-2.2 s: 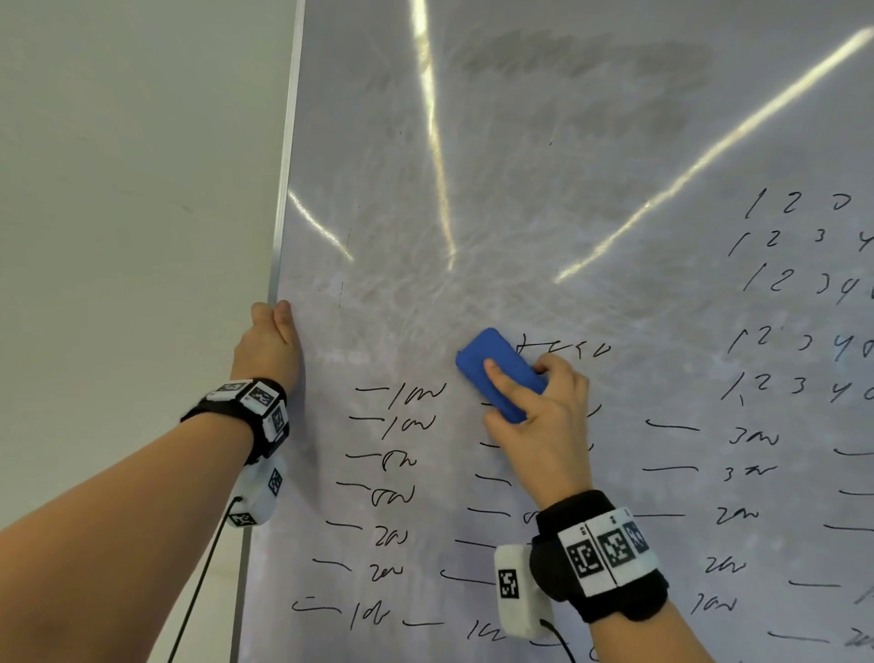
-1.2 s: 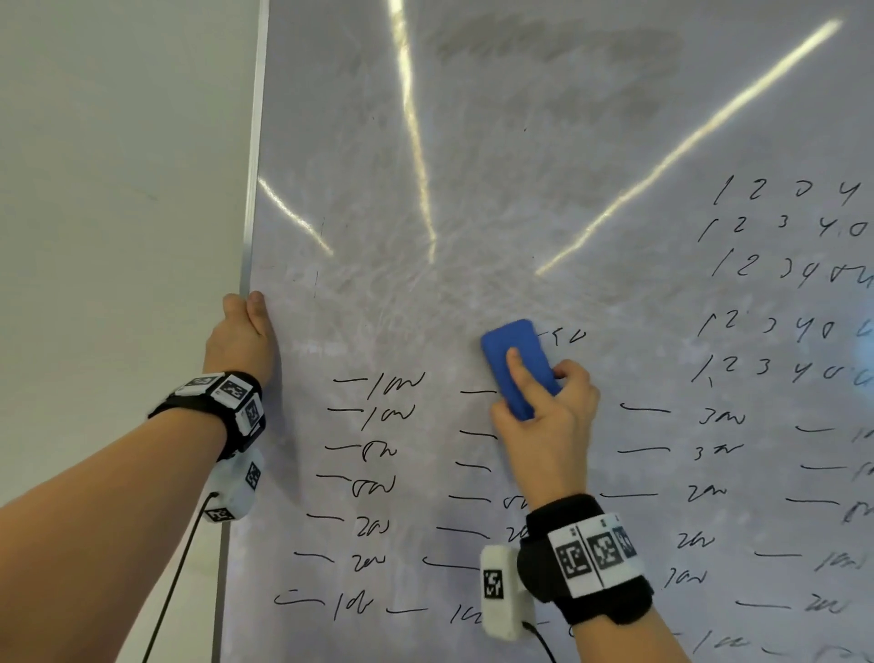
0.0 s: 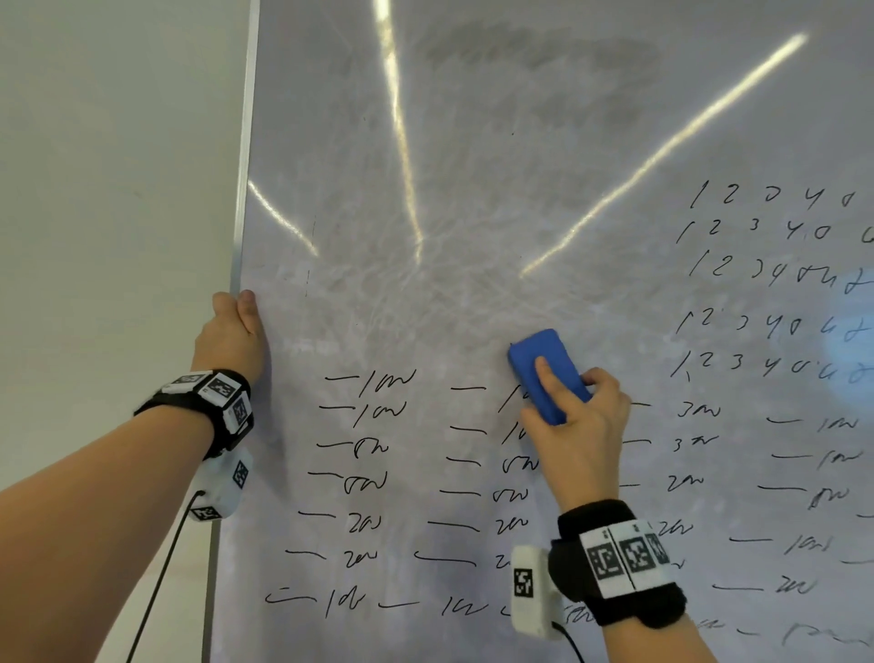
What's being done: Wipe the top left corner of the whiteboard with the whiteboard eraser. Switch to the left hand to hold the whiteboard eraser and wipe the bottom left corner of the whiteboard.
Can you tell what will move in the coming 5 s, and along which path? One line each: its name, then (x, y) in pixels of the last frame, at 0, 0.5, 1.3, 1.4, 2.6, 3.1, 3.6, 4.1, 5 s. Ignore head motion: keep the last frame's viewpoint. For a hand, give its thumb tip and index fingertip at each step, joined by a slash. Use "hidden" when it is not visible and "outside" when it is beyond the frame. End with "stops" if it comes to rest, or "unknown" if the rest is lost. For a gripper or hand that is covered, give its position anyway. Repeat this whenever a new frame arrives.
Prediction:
blue whiteboard eraser: (550, 376) (531, 366) (429, 372) (410, 369) (309, 377) (306, 374) (340, 344) (378, 356) (380, 370)
left hand: (241, 293)/(238, 314) (243, 292)/(239, 313) (329, 342)/(330, 322) (358, 338)/(363, 326) (342, 365)/(293, 328) (330, 396)/(291, 344) (356, 367)/(322, 305) (373, 391)/(386, 329) (376, 402)/(394, 343)
right hand: (531, 408)/(536, 363) (515, 398)/(520, 349) (414, 404)/(452, 342) (398, 404)/(438, 340) (490, 316)/(499, 254) (487, 331)/(506, 249) (479, 322)/(504, 253) stops

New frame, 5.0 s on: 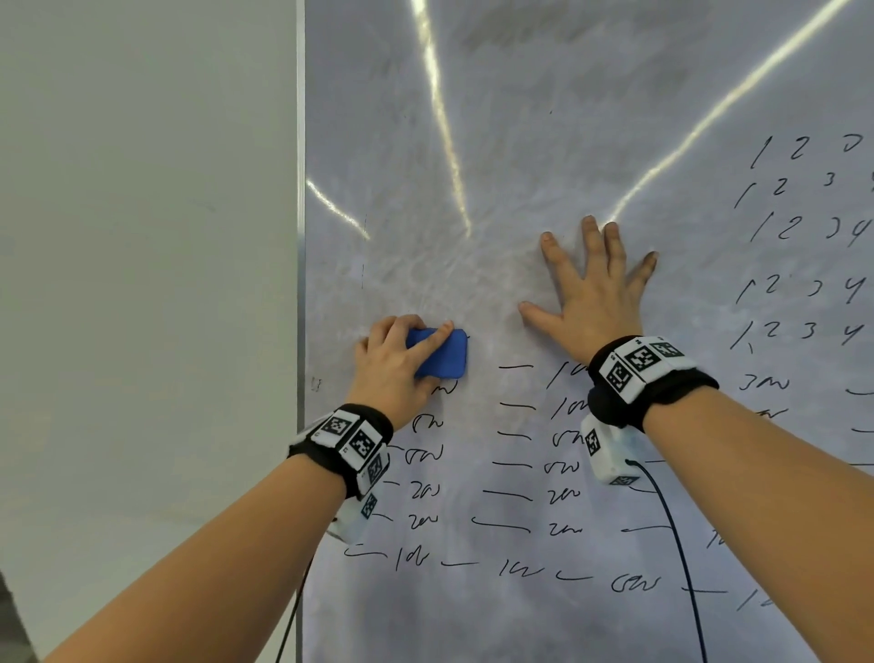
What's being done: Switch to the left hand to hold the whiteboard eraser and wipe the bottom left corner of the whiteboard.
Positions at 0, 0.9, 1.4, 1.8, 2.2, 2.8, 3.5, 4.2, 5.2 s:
blue whiteboard eraser: (432, 353) (406, 329) (396, 329) (387, 343) (396, 367) (413, 343) (437, 385) (408, 380) (413, 416)
left hand: (429, 382)/(443, 327) (413, 357)/(410, 304) (403, 352)/(397, 302) (397, 367)/(389, 317) (405, 392)/(395, 340) (423, 368)/(413, 318) (442, 409)/(445, 360) (416, 403)/(414, 355) (421, 437)/(420, 391)
right hand: (523, 302)/(548, 235) (523, 301)/(549, 234) (520, 302)/(547, 236) (520, 302)/(547, 236) (522, 302)/(548, 236) (522, 302)/(547, 236) (522, 302)/(547, 236) (522, 302)/(547, 236) (479, 320)/(493, 249)

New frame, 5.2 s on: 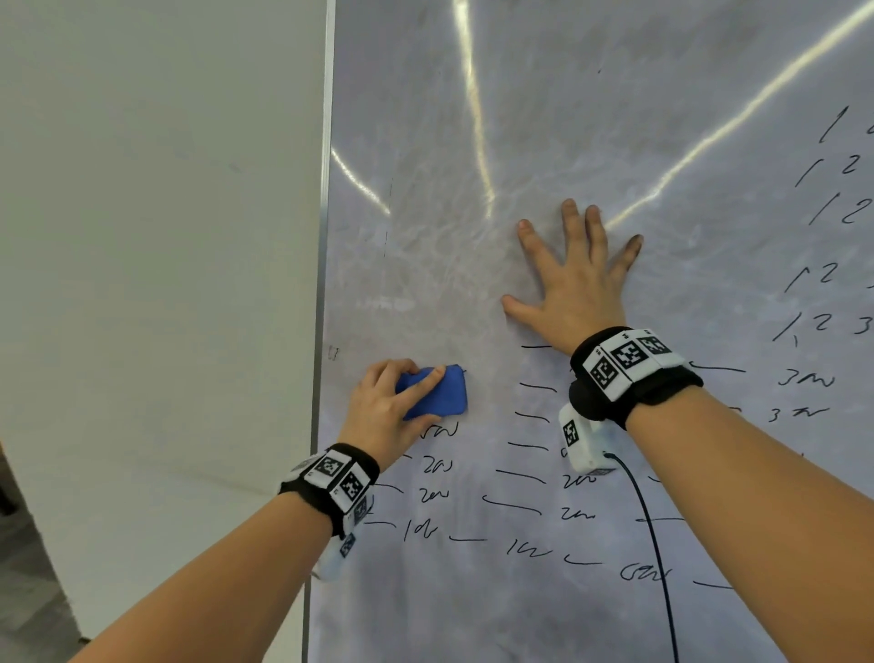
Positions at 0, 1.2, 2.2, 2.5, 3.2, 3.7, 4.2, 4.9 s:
blue whiteboard eraser: (430, 391) (413, 357) (412, 403) (425, 428) (398, 445) (416, 441) (412, 441) (412, 433)
left hand: (437, 412)/(439, 366) (425, 378)/(415, 335) (421, 423)/(417, 381) (430, 452)/(432, 406) (404, 468)/(396, 422) (422, 463)/(415, 418) (417, 463)/(415, 419) (418, 458)/(411, 411)
right hand: (505, 295)/(524, 221) (501, 297)/(524, 223) (500, 298)/(523, 224) (501, 298)/(524, 224) (499, 301)/(523, 227) (500, 301)/(523, 227) (499, 301)/(522, 227) (449, 384)/(424, 332)

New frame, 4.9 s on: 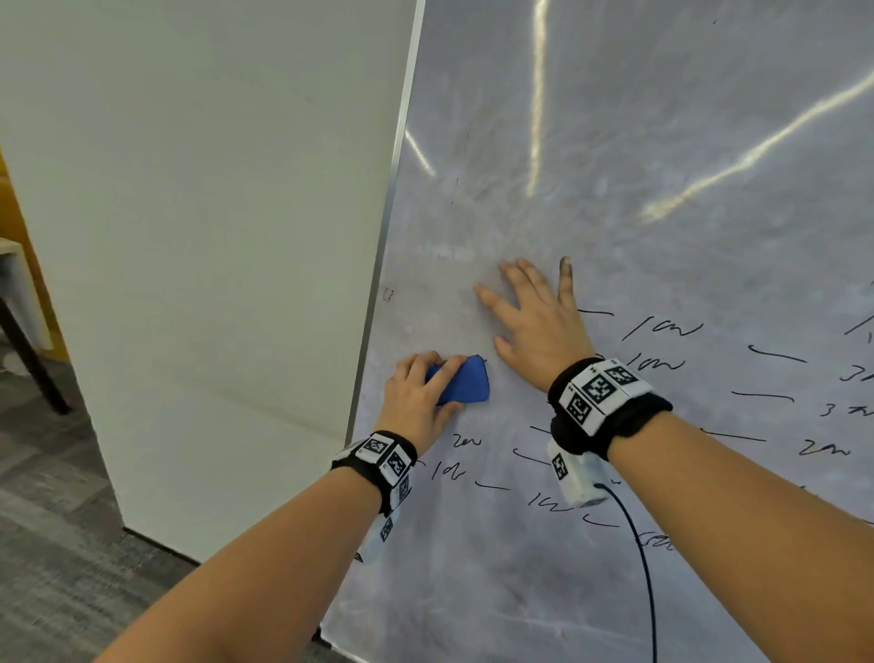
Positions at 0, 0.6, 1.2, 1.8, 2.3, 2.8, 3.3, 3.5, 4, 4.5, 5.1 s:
blue whiteboard eraser: (456, 380) (440, 410) (421, 418) (434, 426) (454, 418) (446, 411) (454, 423) (445, 442) (445, 456) (446, 479) (412, 472)
left hand: (459, 404)/(457, 360) (439, 436)/(442, 388) (422, 445)/(423, 399) (436, 447)/(435, 405) (455, 446)/(453, 397) (449, 440)/(449, 389) (452, 455)/(458, 401) (440, 476)/(452, 420) (436, 484)/(455, 432) (428, 504)/(458, 461) (411, 502)/(410, 451)
right hand: (500, 337)/(482, 284) (500, 350)/(478, 295) (508, 359)/(489, 301) (508, 377)/(499, 317) (559, 397)/(566, 343) (664, 277)/(686, 234) stops

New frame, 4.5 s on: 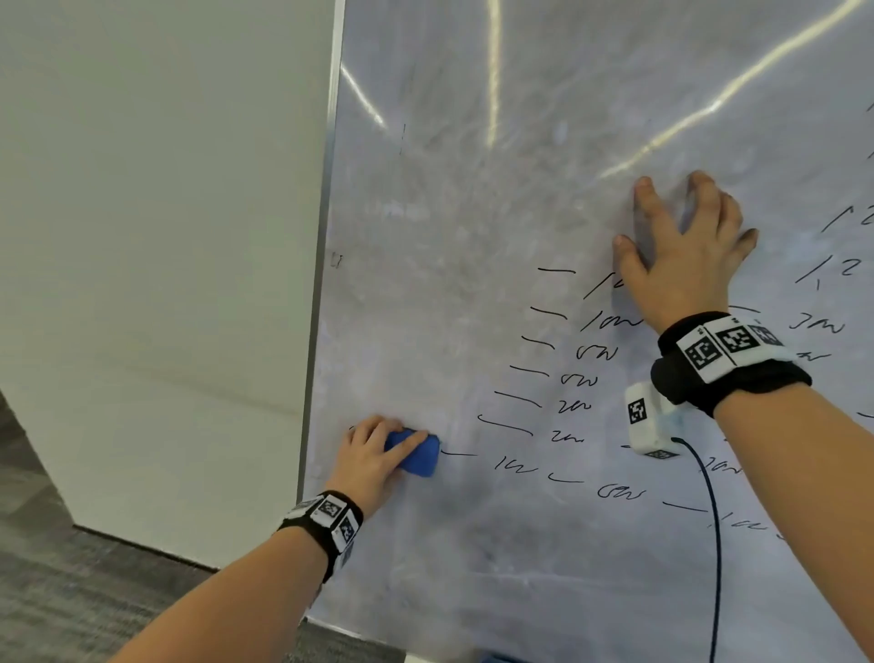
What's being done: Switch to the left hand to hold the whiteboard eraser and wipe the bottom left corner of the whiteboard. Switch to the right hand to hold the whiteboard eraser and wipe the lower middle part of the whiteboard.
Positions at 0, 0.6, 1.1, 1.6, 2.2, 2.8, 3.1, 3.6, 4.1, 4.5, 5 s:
blue whiteboard eraser: (411, 451) (376, 447) (418, 438) (438, 356) (466, 276) (513, 246) (543, 243) (649, 226) (626, 257) (598, 292) (588, 311)
left hand: (394, 477)/(422, 432) (377, 476)/(371, 425) (411, 470)/(424, 419) (433, 388)/(443, 334) (457, 311)/(466, 250) (499, 268)/(511, 199) (511, 225)/(514, 156) (508, 247)/(540, 170) (505, 270)/(541, 169) (506, 268)/(541, 170) (504, 268)/(548, 173)
right hand: (624, 237)/(647, 184) (623, 237)/(645, 185) (624, 237)/(647, 186) (623, 238)/(645, 188) (622, 242)/(636, 198) (533, 299)/(532, 265) (567, 284)/(565, 249) (635, 268)/(664, 193) (596, 299)/(628, 229) (572, 337)/(592, 269) (576, 356)/(585, 287)

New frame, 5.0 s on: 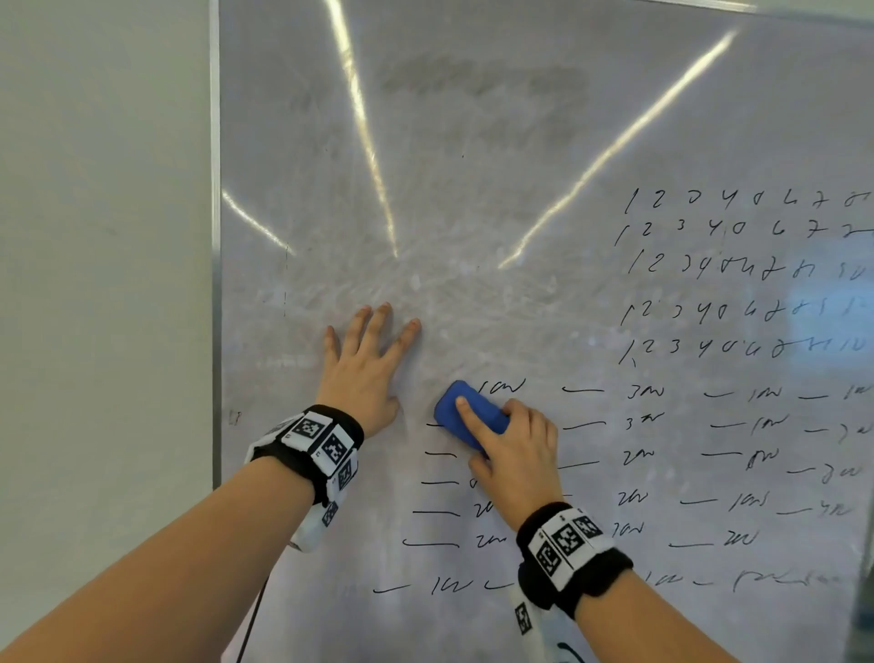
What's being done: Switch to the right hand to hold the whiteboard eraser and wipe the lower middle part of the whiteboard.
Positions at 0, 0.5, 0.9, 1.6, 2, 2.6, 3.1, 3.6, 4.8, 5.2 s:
blue whiteboard eraser: (474, 418) (525, 415) (521, 418) (503, 429) (499, 450) (539, 442) (481, 464) (512, 433) (487, 454) (477, 456)
left hand: (395, 395)/(412, 315) (408, 429)/(409, 358) (389, 448)/(401, 370) (395, 465)/(401, 385) (386, 464)/(401, 378) (385, 463)/(402, 377) (391, 452)/(404, 372) stops
right hand: (475, 460)/(465, 399) (521, 453)/(519, 394) (516, 458)/(516, 396) (497, 470)/(496, 409) (497, 492)/(488, 431) (517, 481)/(531, 420) (482, 509)/(469, 447) (502, 473)/(502, 415) (490, 495)/(476, 441) (476, 497)/(466, 441)

